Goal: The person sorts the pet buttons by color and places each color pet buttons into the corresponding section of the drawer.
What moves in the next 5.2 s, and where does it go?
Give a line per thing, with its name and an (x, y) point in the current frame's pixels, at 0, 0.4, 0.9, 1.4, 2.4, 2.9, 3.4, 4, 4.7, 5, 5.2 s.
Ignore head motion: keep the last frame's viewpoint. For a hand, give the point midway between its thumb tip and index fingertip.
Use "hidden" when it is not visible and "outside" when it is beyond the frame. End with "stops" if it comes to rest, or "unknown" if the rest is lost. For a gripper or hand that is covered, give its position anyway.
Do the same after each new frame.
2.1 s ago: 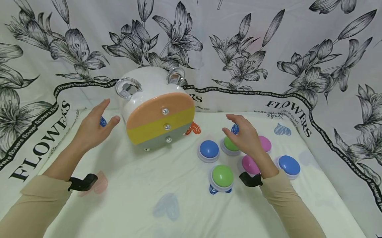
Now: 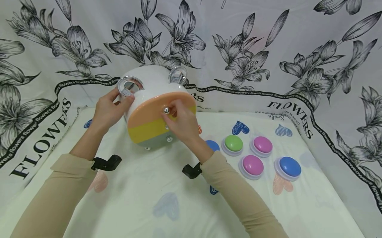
orange drawer with silver knob: (161, 109) (161, 110) (162, 111) (165, 117) (169, 124) (171, 127) stops
right hand: (161, 111) (161, 110) (164, 113) (169, 120) (177, 136) (180, 142) (181, 145) (183, 149) (209, 156) (215, 163) (218, 167)

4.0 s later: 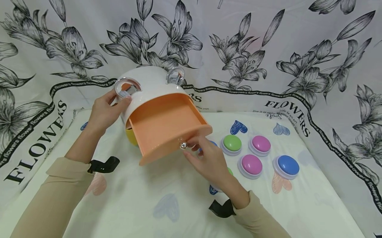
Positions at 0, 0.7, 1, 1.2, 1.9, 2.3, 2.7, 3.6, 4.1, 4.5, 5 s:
green pet button: (230, 173) (230, 173) (230, 173) (230, 173) (224, 177) (224, 177) (224, 177) (227, 153) (229, 137) (229, 125) (223, 112)
right hand: (182, 149) (207, 156) (214, 163) (216, 167) (217, 176) (217, 177) (217, 176) (223, 151) (227, 135) (228, 122) (222, 110)

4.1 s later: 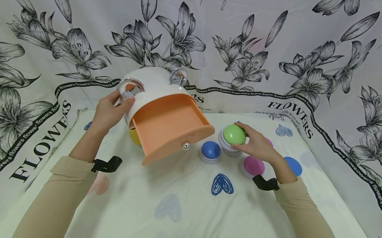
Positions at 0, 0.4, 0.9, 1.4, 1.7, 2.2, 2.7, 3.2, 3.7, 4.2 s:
green pet button: (233, 137) (234, 124) (228, 111) (209, 103) (193, 106) (172, 116) (154, 124) stops
right hand: (230, 136) (231, 123) (225, 110) (204, 102) (189, 104) (166, 115) (149, 123) (146, 126) (147, 126) (146, 119)

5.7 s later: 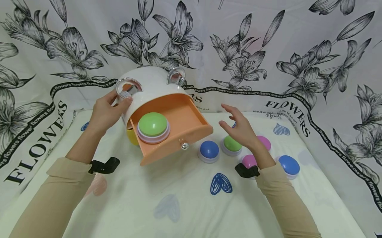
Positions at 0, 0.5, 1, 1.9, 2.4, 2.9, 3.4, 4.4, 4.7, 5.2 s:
green pet button: (232, 145) (232, 145) (232, 145) (234, 144) (235, 143) (239, 136) (237, 126) (223, 107) (216, 103) (203, 103)
right hand: (217, 113) (227, 124) (229, 136) (229, 143) (230, 141) (233, 135) (231, 124) (216, 105) (210, 102) (198, 102)

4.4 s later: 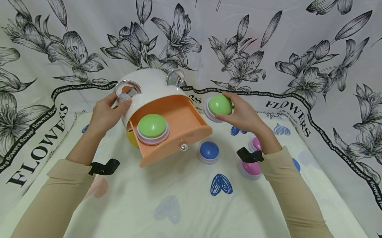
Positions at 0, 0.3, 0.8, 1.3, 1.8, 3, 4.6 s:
green pet button: (219, 107) (212, 104) (200, 104) (191, 108) (183, 112) (181, 116) (181, 116)
right hand: (215, 105) (209, 102) (196, 103) (185, 106) (178, 110) (174, 114) (198, 123)

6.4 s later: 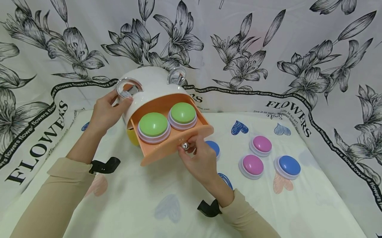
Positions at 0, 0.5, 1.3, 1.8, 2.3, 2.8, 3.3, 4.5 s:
orange drawer with silver knob: (174, 133) (173, 132) (167, 123) (164, 117) (161, 113) stops
right hand: (179, 146) (180, 143) (171, 129) (164, 121) (161, 114) (159, 112) (159, 112) (163, 127)

